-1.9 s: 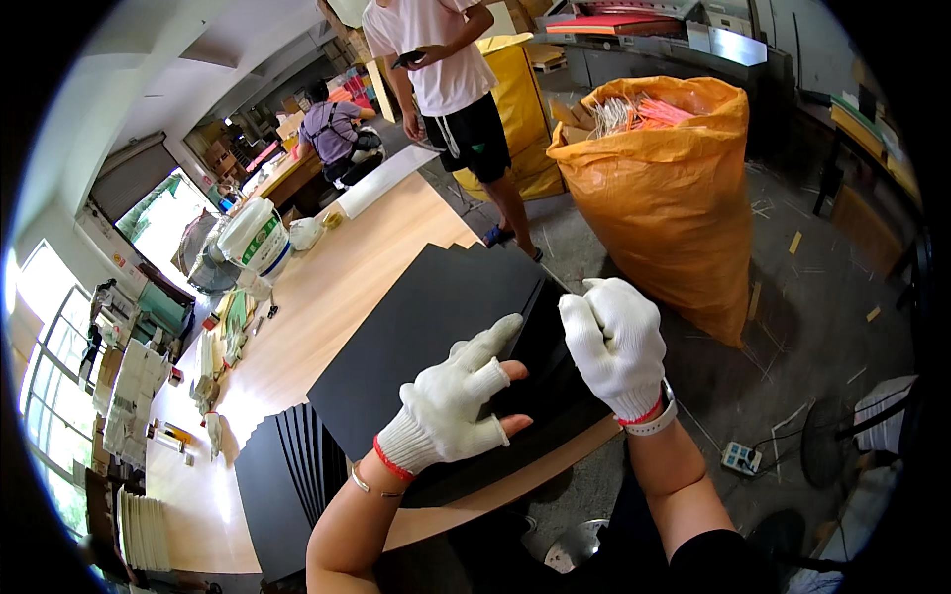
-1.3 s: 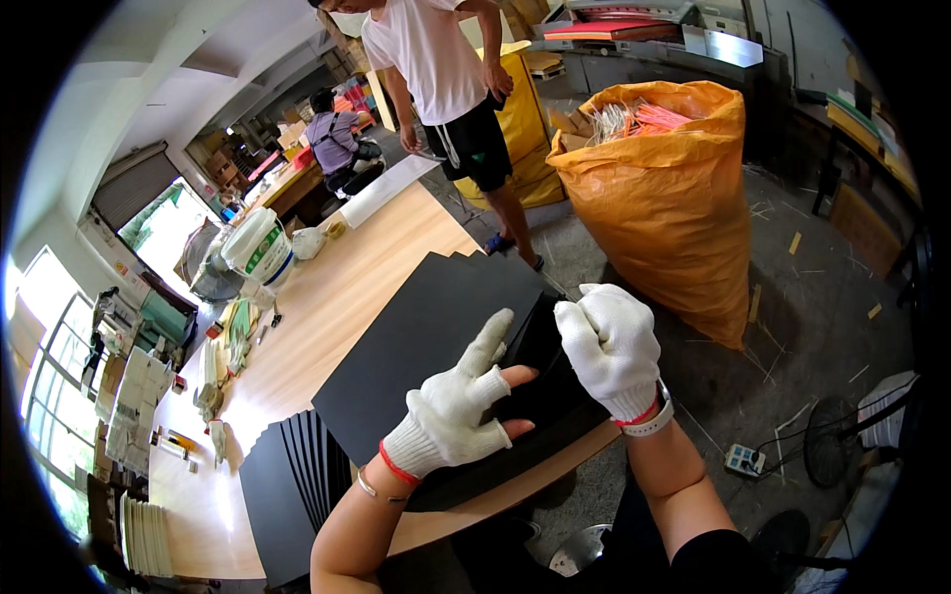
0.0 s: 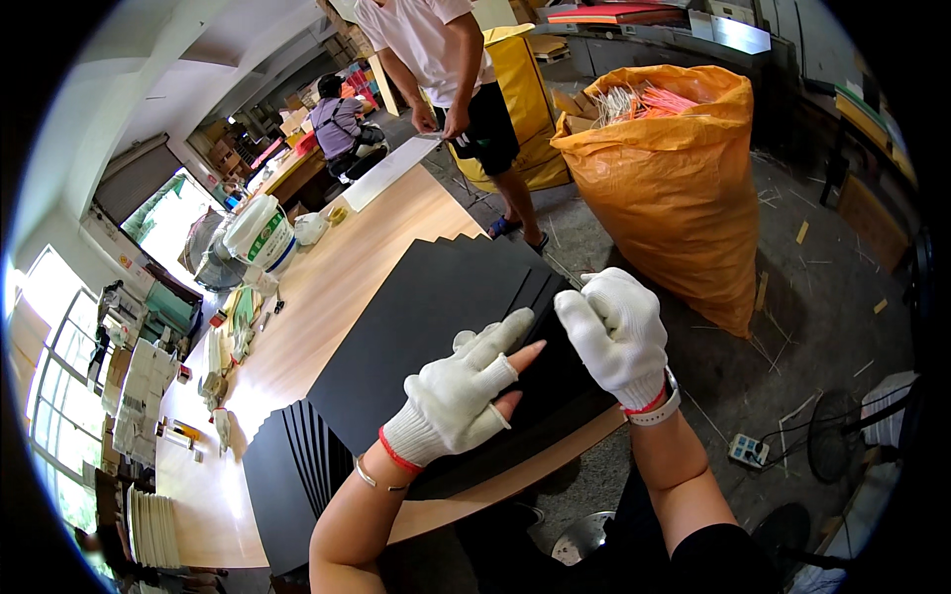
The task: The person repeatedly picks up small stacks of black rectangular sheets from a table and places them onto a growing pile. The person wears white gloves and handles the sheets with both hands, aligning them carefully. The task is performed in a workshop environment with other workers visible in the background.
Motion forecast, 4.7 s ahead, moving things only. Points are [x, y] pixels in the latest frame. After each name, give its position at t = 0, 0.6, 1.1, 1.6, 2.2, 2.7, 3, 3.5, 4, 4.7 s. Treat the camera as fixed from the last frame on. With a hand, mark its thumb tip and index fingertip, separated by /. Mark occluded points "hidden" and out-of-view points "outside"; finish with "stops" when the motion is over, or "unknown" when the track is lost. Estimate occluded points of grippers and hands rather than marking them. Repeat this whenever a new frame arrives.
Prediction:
small stack of black sheets: [435, 334] [434, 334] [431, 332] [441, 313] [450, 344] [261, 477] [289, 488] [290, 479] stops
left hand: [514, 402]/[528, 355] [522, 415]/[528, 367] [530, 423]/[490, 301] [487, 393]/[470, 314] [374, 471]/[378, 447] [272, 569]/[266, 550] [287, 555]/[283, 544] outside [512, 424]/[508, 412] [498, 409]/[492, 400]
right hand: [567, 292]/[596, 329] [571, 288]/[587, 317] [554, 234]/[559, 275] [514, 253]/[504, 248] [523, 250]/[517, 257] [529, 232]/[527, 246] [527, 228]/[526, 247] [538, 227]/[528, 242] [621, 353]/[618, 337] [551, 312]/[546, 291]

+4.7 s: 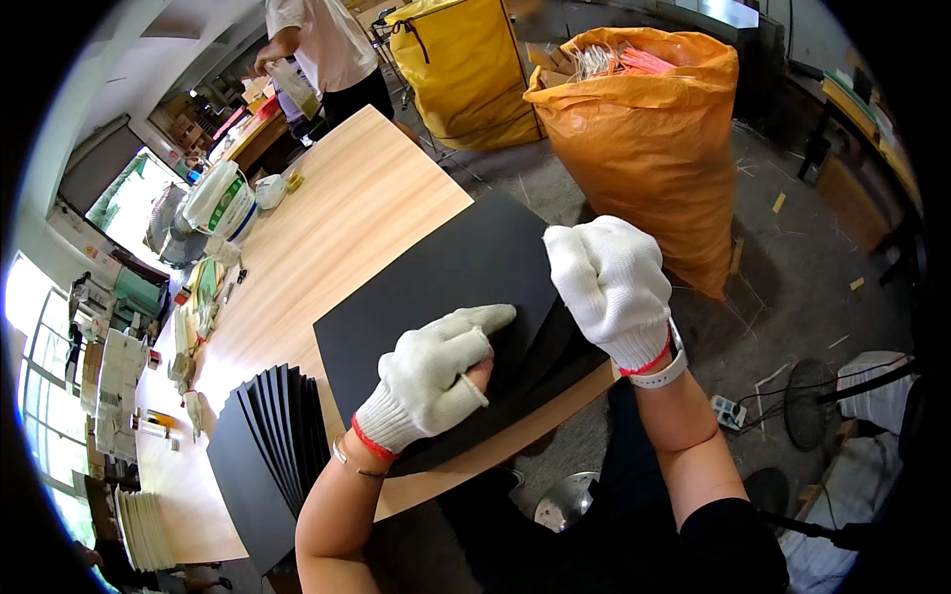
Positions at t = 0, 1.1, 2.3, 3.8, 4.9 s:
small stack of black sheets: [453, 297] [440, 295] [431, 293] [424, 288] [425, 287]
left hand: [486, 374]/[478, 364] [505, 386]/[502, 329] [494, 368]/[518, 314] [497, 369]/[517, 323] [506, 381]/[502, 329]

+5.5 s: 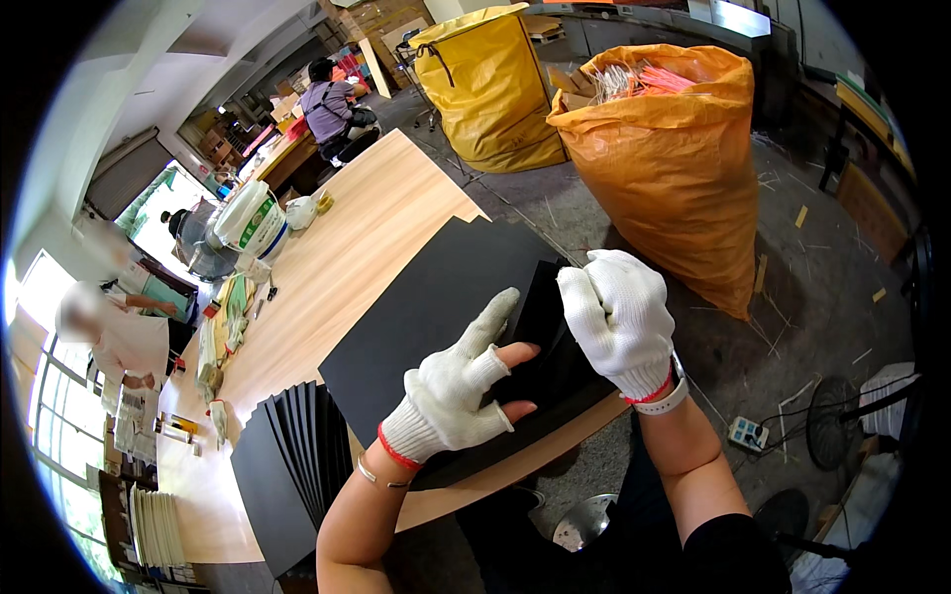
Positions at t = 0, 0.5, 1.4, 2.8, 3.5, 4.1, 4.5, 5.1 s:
small stack of black sheets: [443, 315] [443, 313] [439, 315] [438, 316] [438, 316] [431, 323] [442, 320] [464, 329]
left hand: [525, 409]/[529, 353] [506, 391]/[538, 342] [502, 388]/[535, 337] [529, 404]/[522, 356] [528, 405]/[534, 353] [521, 390]/[508, 293] [521, 402]/[494, 302] [388, 449]/[378, 426]
right hand: [567, 287]/[562, 285] [567, 292]/[573, 303] [569, 286]/[577, 298] [574, 281]/[588, 297] [571, 283]/[581, 292] [606, 239]/[597, 291] [503, 243]/[506, 250] [536, 235]/[520, 226]

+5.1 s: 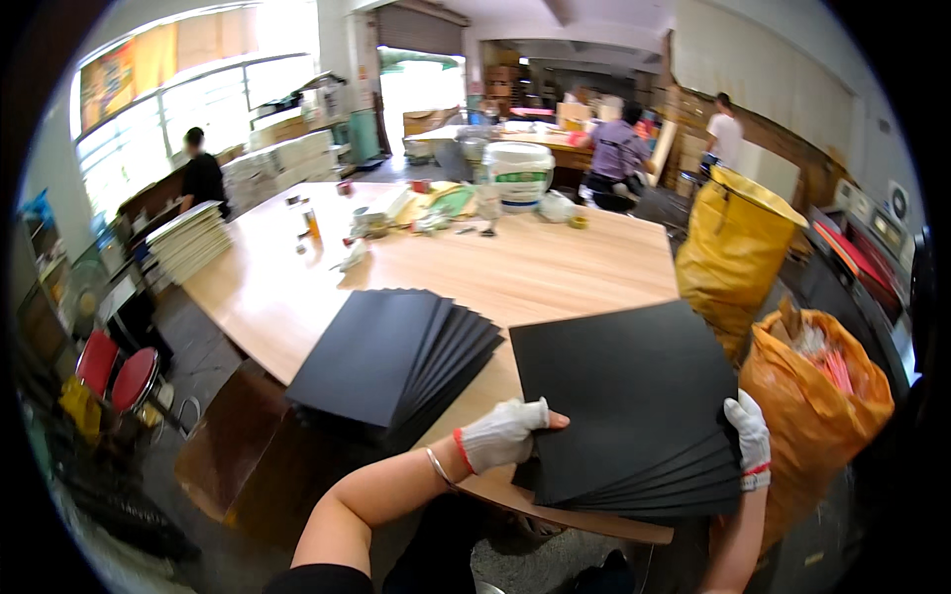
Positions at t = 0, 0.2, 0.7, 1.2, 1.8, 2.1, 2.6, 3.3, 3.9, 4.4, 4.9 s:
small stack of black sheets: [624, 404] [570, 400] [380, 339] [398, 342] stops
small stack of black sheets: hidden hidden hidden hidden [664, 414] [671, 406] [677, 407] [676, 403] stops
left hand: [550, 421]/[555, 403] [482, 422]/[493, 410] [337, 378]/[345, 372] [323, 423]/[321, 399] [646, 471]/[654, 462] [647, 467]/[655, 460] [645, 478]/[643, 446] [648, 478]/[671, 446] [648, 453]/[669, 448] [661, 466]/[682, 444] [652, 462]/[691, 447]
right hand: [733, 397]/[726, 384] [738, 388]/[723, 393] [739, 390]/[726, 395] [747, 397]/[734, 399] [718, 493]/[725, 481] [709, 432]/[722, 447] [725, 443]/[740, 424] stops

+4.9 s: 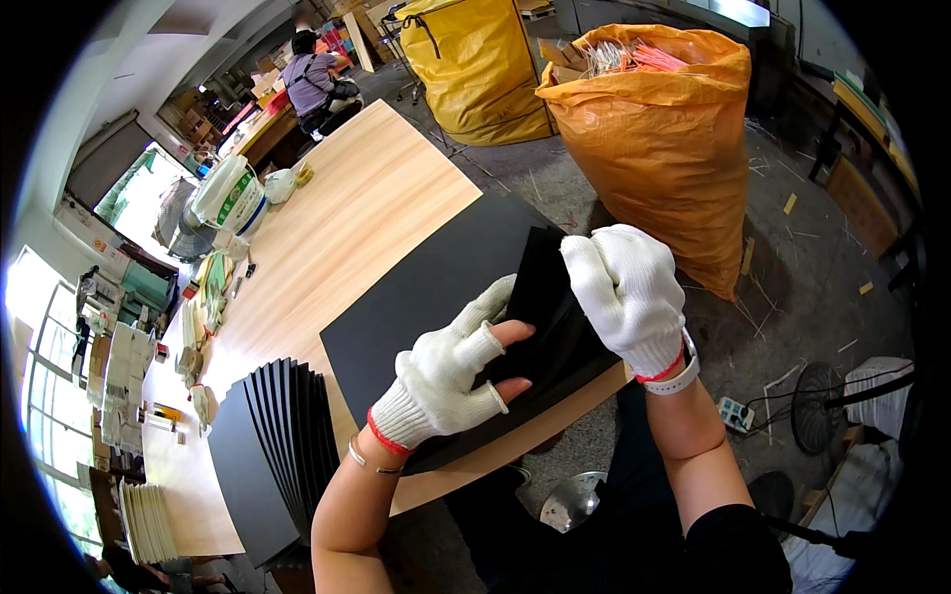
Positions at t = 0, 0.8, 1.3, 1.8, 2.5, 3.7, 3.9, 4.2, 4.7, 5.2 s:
left hand: [508, 372]/[533, 319] [520, 378]/[521, 326] [526, 384]/[532, 326] [505, 365]/[542, 327] [521, 377]/[526, 326] [521, 373]/[521, 332] [528, 384]/[521, 330] [509, 360]/[538, 320] [524, 378]/[533, 327] [509, 354]/[528, 334]
right hand: [568, 266]/[565, 243] [574, 274]/[566, 247] [576, 260]/[568, 247] [573, 277]/[569, 258] [577, 275]/[571, 246] [574, 270]/[572, 249] [574, 272]/[571, 248] [571, 275]/[566, 253] [576, 267]/[572, 252] [574, 260]/[592, 282]

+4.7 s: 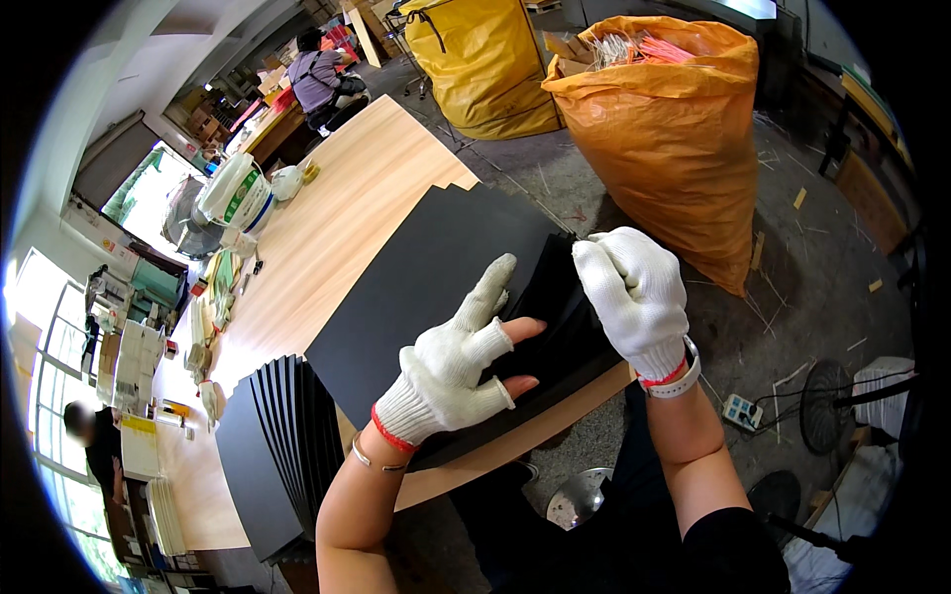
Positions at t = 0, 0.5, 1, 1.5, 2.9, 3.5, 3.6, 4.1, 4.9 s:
small stack of black sheets: [434, 285] [430, 286] [430, 289] [429, 287] [445, 279] [343, 407] [321, 420] [263, 466] [270, 451]
left hand: [523, 377]/[532, 326] [508, 353]/[527, 333] [528, 384]/[522, 333] [509, 364]/[537, 325] [442, 354]/[398, 280] [311, 525]/[306, 497] [298, 532]/[292, 505] [259, 533]/[259, 524] [508, 404]/[513, 387]
right hand: [574, 265]/[570, 249] [573, 258]/[592, 280] [576, 251]/[585, 267] [569, 257]/[583, 274] [535, 214]/[528, 211] [548, 185]/[547, 212] [548, 185]/[548, 212] [542, 195]/[543, 216] [630, 329]/[623, 309]

